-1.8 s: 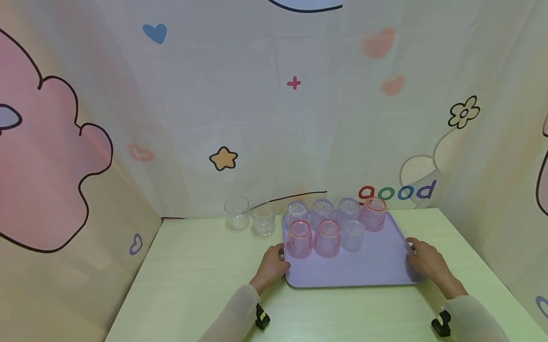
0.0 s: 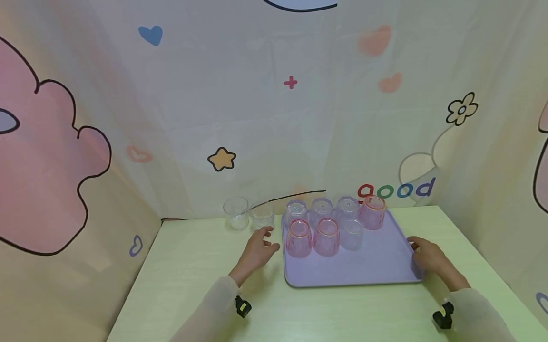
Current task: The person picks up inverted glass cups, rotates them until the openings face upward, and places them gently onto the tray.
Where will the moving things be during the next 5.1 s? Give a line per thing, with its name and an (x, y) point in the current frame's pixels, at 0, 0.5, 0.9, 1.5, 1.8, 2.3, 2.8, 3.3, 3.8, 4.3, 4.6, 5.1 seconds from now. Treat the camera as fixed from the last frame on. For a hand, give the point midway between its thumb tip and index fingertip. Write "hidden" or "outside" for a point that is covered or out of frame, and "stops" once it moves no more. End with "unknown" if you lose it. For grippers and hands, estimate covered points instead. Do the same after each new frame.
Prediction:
left hand: (279, 231) (271, 220) (261, 213) (250, 203) (248, 202) (252, 206) (252, 206) (252, 208) (253, 209) (251, 208) stops

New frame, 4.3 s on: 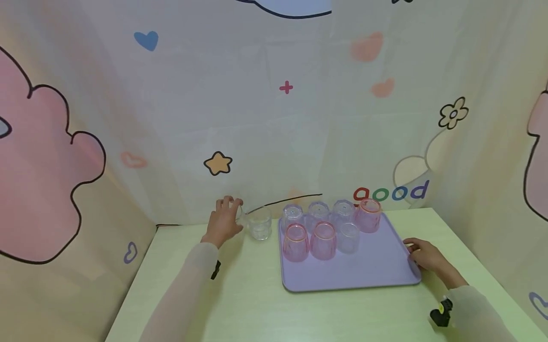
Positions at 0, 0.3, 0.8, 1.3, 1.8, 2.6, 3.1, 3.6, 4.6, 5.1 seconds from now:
clear glass cup: (235, 215) (235, 215) (235, 217) (240, 217) (249, 220) (260, 228) (267, 231) (268, 233) (281, 234) (294, 238)
left hand: (248, 212) (247, 213) (244, 214) (247, 212) (254, 213) (263, 221) (268, 224) (268, 226) (278, 226) (288, 229)
right hand: (402, 244) (402, 244) (402, 244) (402, 244) (401, 244) (401, 245) (393, 235) (377, 225) (328, 224) (314, 234)

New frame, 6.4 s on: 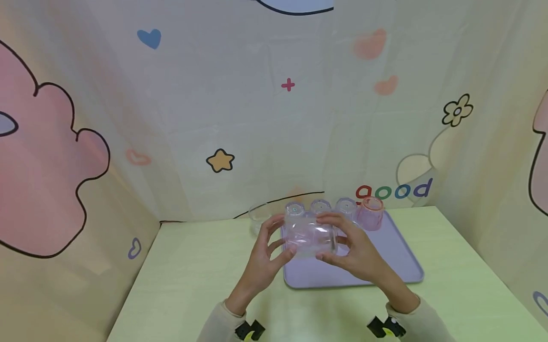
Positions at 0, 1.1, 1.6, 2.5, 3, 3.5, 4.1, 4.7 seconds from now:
clear glass cup: (309, 237) (361, 226) (374, 225) (387, 227) (387, 230) (383, 233) (378, 234) (376, 234)
left hand: (292, 227) (281, 236) (282, 245) (288, 249) stops
right hand: (318, 234) (358, 221) (366, 219) (381, 220) (381, 222) (378, 225) (373, 225) (368, 224)

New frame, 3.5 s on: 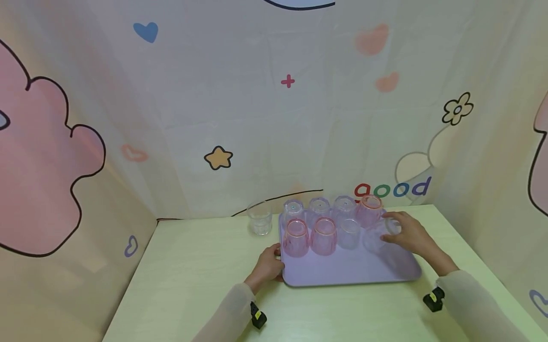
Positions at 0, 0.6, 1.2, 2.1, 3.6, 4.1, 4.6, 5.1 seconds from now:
right hand: (377, 223) (372, 223) (367, 223) (366, 218) (398, 236) (398, 240) (402, 241) (403, 242)

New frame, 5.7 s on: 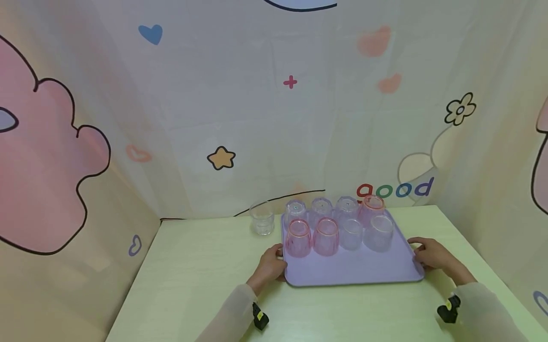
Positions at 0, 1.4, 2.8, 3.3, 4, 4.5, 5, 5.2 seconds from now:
left hand: (286, 249) (271, 220) (279, 211) (279, 213) (276, 213) (272, 215) (265, 210) (263, 208)

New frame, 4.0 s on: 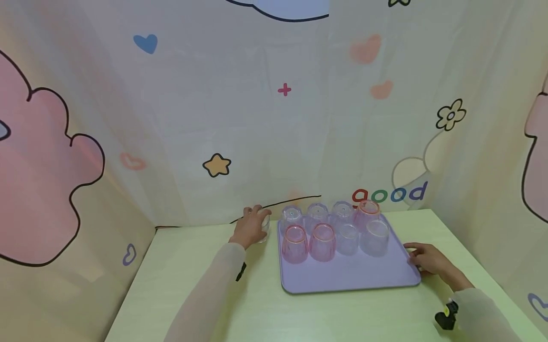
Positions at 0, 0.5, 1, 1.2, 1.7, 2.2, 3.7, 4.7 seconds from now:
clear glass cup: (259, 223) (255, 224) (252, 222) (251, 221) (252, 221) (255, 223) (271, 228) (300, 240)
left hand: (272, 219) (268, 220) (261, 215) (259, 214) (258, 214) (258, 216) (270, 222) (292, 232)
right hand: (401, 248) (401, 247) (401, 247) (401, 248) (400, 248) (401, 248) (361, 214) (316, 235)

